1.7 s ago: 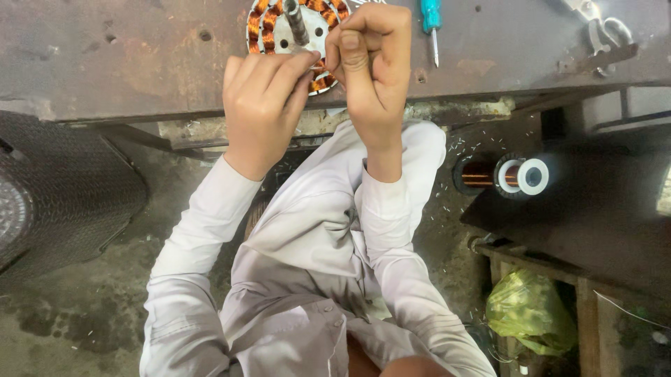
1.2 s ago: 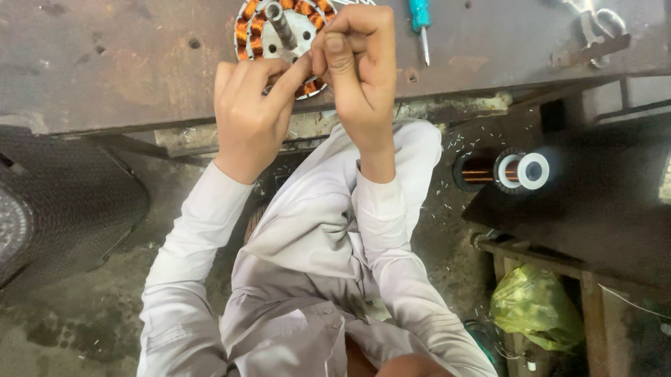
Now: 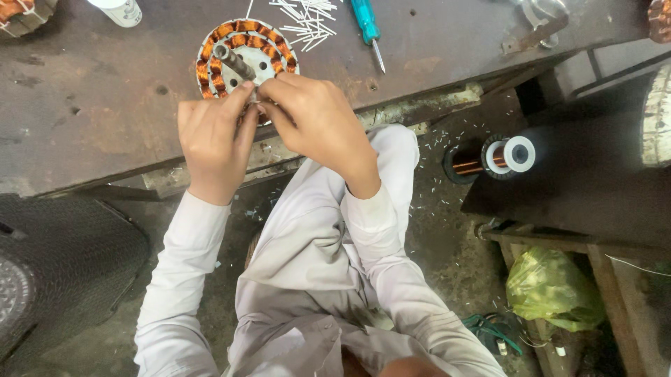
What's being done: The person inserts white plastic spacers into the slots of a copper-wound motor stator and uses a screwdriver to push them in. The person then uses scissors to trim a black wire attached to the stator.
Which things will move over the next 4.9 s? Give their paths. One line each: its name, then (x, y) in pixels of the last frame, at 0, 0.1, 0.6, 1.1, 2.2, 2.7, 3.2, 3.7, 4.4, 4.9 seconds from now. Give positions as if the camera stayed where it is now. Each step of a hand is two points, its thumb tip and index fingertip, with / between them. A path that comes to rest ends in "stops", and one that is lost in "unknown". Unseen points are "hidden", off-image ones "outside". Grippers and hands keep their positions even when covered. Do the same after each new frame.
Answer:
copper-wound motor stator: (246, 69) (247, 70) (245, 72) (241, 69) (237, 53) (239, 59) (252, 70) (251, 71) (246, 70) (246, 73)
left hand: (256, 106)/(247, 84) (258, 107)/(247, 84) (257, 104)/(242, 75) (244, 120)/(222, 81) (246, 96)/(237, 83) (244, 97)/(238, 96) (249, 101)/(243, 105) (249, 104)/(241, 107) (239, 114)/(233, 109) (231, 112)/(190, 65)
right hand: (265, 104)/(266, 96) (265, 101)/(265, 94) (264, 92)/(267, 86) (268, 94)/(264, 85) (265, 79)/(263, 73) (259, 83)/(258, 77) (296, 43)/(300, 27) (254, 87)/(275, 25) (244, 104)/(267, 29) (246, 104)/(269, 31)

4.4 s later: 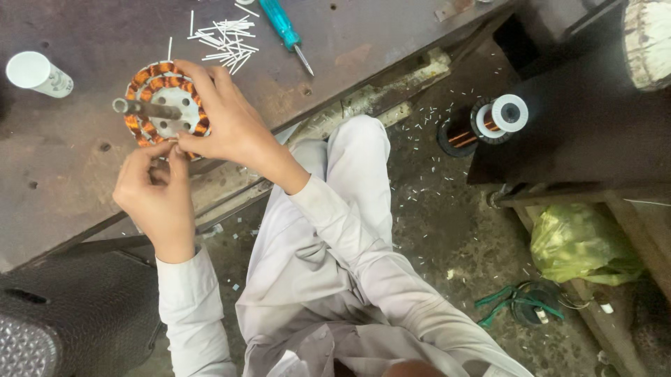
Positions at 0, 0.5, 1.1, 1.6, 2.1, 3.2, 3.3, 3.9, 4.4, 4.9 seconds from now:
copper-wound motor stator: (170, 107) (175, 109) (179, 103) (191, 97) (196, 103) (195, 98) (194, 98) (183, 101) stops
thin dark lead wire: hidden hidden hidden hidden hidden hidden hidden (170, 142) (193, 166) (176, 168)
left hand: (178, 150)/(170, 147) (174, 148)/(116, 115) (181, 139)/(124, 89) (194, 121)/(166, 83) (195, 130)/(186, 121) (197, 127)/(183, 116) (192, 126)/(183, 114) (168, 154)/(164, 146) (205, 190)/(198, 182) (200, 185)/(220, 187)
right hand: (180, 139)/(179, 62) (184, 138)/(183, 63) (189, 127)/(193, 60) (201, 121)/(204, 57) (200, 121)/(208, 59) (323, 125)/(315, 127) (321, 130)/(304, 141) (338, 159)/(334, 160) (197, 155)/(189, 112) (161, 158)/(157, 130)

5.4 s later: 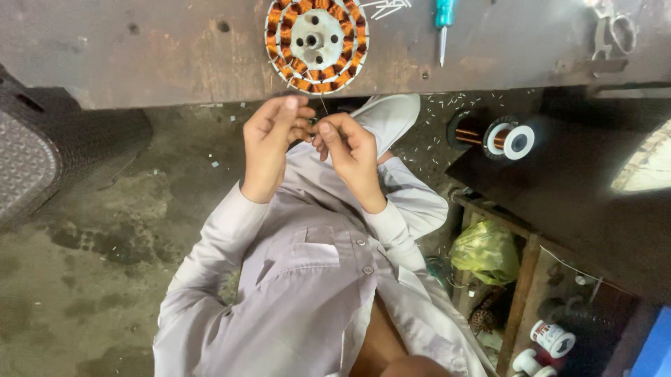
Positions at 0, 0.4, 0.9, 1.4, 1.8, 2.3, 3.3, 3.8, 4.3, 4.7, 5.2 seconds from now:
thin dark lead wire: (320, 109) (321, 123) (303, 108) (308, 102) (301, 109) (304, 106) (313, 112) (308, 108) (292, 110) (294, 121) (294, 117)
left hand: (292, 105)/(302, 99) (306, 110)/(315, 111) (316, 132)/(309, 122) (289, 104)/(293, 100) (287, 107)/(296, 102) (309, 134)/(310, 122) (308, 127)/(308, 115) (296, 118)/(298, 110) (299, 142)/(298, 132) (282, 116)/(286, 109) (286, 130)/(286, 123)
right hand: (326, 124)/(318, 129) (326, 128)/(327, 129) (309, 108)/(312, 108) (325, 91)/(335, 104) (309, 114)/(314, 125) (308, 108)/(309, 101) (317, 111)/(310, 110) (320, 116)/(313, 118) (300, 109)/(298, 108) (310, 122)/(303, 127) (304, 114)/(295, 111)

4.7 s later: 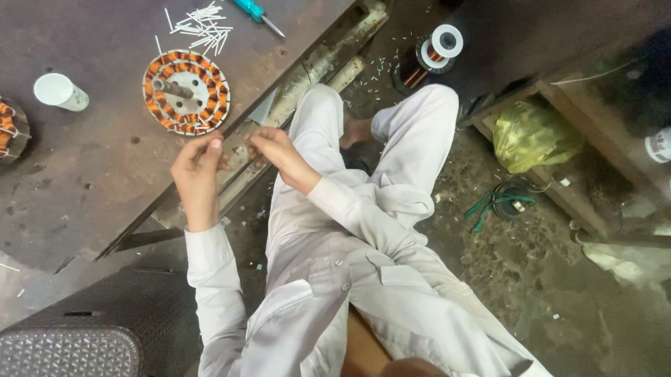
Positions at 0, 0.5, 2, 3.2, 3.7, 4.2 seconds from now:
left hand: (216, 143)/(216, 137) (228, 151)/(223, 145) (230, 136)/(228, 133) (249, 157)/(239, 144) (231, 136)/(230, 131) (243, 147)/(238, 140)
right hand: (244, 135)/(244, 144) (233, 132)/(231, 140) (253, 136)/(252, 134) (229, 128)/(230, 130) (247, 141)/(249, 152) (240, 123)/(237, 132)

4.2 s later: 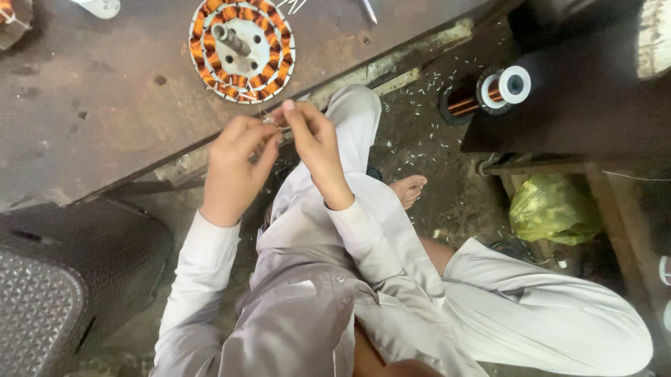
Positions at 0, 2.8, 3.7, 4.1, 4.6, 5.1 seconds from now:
large metal scissors: hidden hidden (365, 118) (394, 86) outside outside
thin dark lead wire: (278, 120) (255, 66) (264, 57) (261, 56) (269, 36) (275, 36)
left hand: (276, 141)/(274, 131) (248, 68)/(243, 64) (252, 53)/(253, 45) (253, 53)/(252, 42) (269, 45)/(261, 33) (270, 49)/(266, 34)
right hand: (283, 109)/(274, 117) (547, 16)/outside (367, 147)/(386, 134) (380, 110)/(397, 113) outside (340, 98)/(324, 86)

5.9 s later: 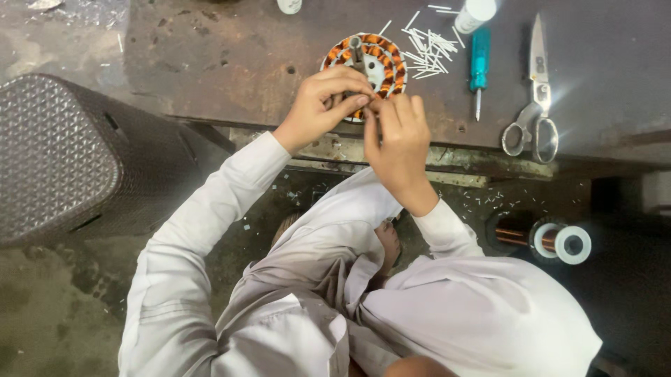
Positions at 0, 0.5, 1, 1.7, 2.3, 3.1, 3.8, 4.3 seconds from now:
large metal scissors: (540, 96) (540, 96) (540, 96) (537, 87) (459, 130) (363, 182) (380, 189) (388, 185)
left hand: (363, 100)/(367, 91) (361, 102)/(366, 94) (361, 116)/(367, 100) (369, 101)/(368, 91) (361, 101)/(365, 90) (369, 108)/(368, 95) (364, 110)/(362, 103) (359, 108)/(361, 100)
right hand: (370, 112)/(372, 109) (384, 95)/(387, 87) (372, 115)/(378, 110) (523, 140)/(536, 131) (534, 150)/(552, 155) (340, 219)/(361, 213) (354, 219)/(378, 220) (364, 214)/(392, 219)

